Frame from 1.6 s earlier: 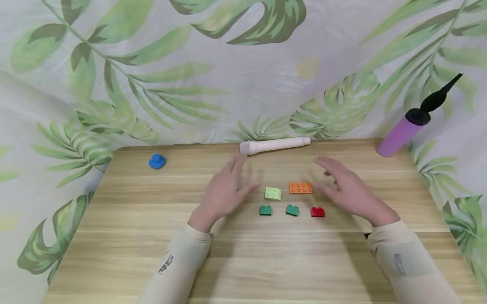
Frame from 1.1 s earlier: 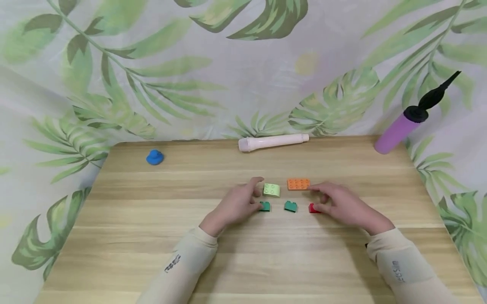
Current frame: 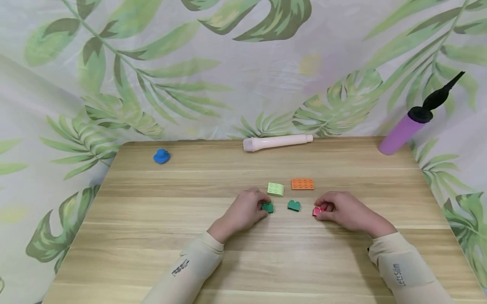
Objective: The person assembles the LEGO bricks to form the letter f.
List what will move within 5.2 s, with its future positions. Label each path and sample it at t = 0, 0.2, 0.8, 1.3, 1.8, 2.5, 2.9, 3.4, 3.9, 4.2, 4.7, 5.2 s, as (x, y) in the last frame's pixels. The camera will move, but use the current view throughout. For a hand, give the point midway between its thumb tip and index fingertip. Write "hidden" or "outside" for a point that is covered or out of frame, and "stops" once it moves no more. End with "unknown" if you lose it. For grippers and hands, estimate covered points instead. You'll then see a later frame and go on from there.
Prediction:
red LEGO brick: (317, 211) (320, 212) (292, 203) (273, 206) (269, 208) (268, 210) (269, 210) (270, 213) (270, 213) (269, 210) (268, 210) (268, 216)
long orange LEGO brick: (303, 184) (303, 184) (303, 184) (303, 184) (303, 184) (303, 184) (303, 184) (303, 184) (303, 184) (302, 184) (301, 184) (277, 206)
right hand: (305, 211) (305, 213) (282, 202) (262, 208) (258, 211) (259, 213) (260, 212) (261, 214) (294, 187) (292, 184) (295, 186) (273, 208)

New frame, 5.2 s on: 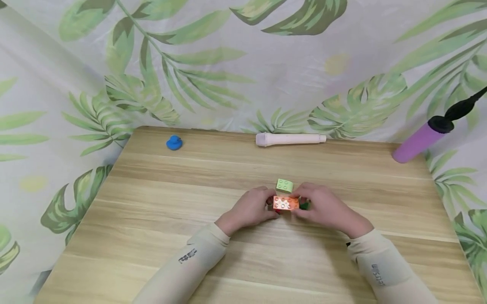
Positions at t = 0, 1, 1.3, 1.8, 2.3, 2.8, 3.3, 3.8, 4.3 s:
right hand: (283, 204) (276, 205) (277, 205) (277, 205) (276, 205) (277, 203) (288, 184) (294, 199) (292, 201)

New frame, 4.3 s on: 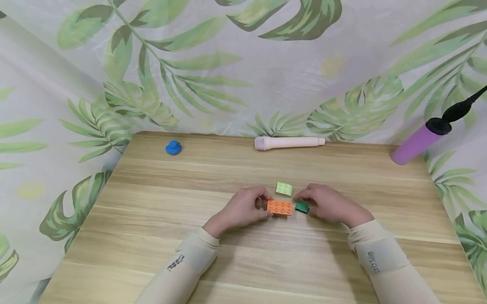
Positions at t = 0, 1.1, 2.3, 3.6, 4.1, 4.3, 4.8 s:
small dark green LEGO brick: (302, 207) (290, 197) (280, 200) (276, 205) stops
right hand: (292, 204) (283, 197) (272, 203) (267, 207) stops

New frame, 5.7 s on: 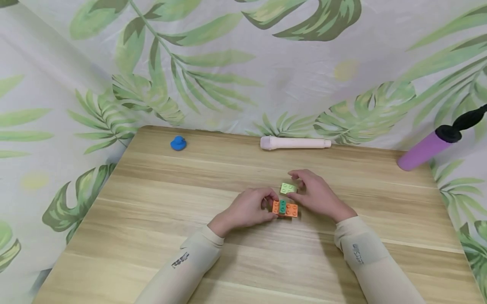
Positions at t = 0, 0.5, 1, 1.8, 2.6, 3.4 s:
light green LEGO brick: (288, 189) (290, 190) (290, 198) (290, 203) (289, 206) (289, 208)
right hand: (279, 183) (282, 190) (282, 199) (281, 204) (282, 207) (282, 209)

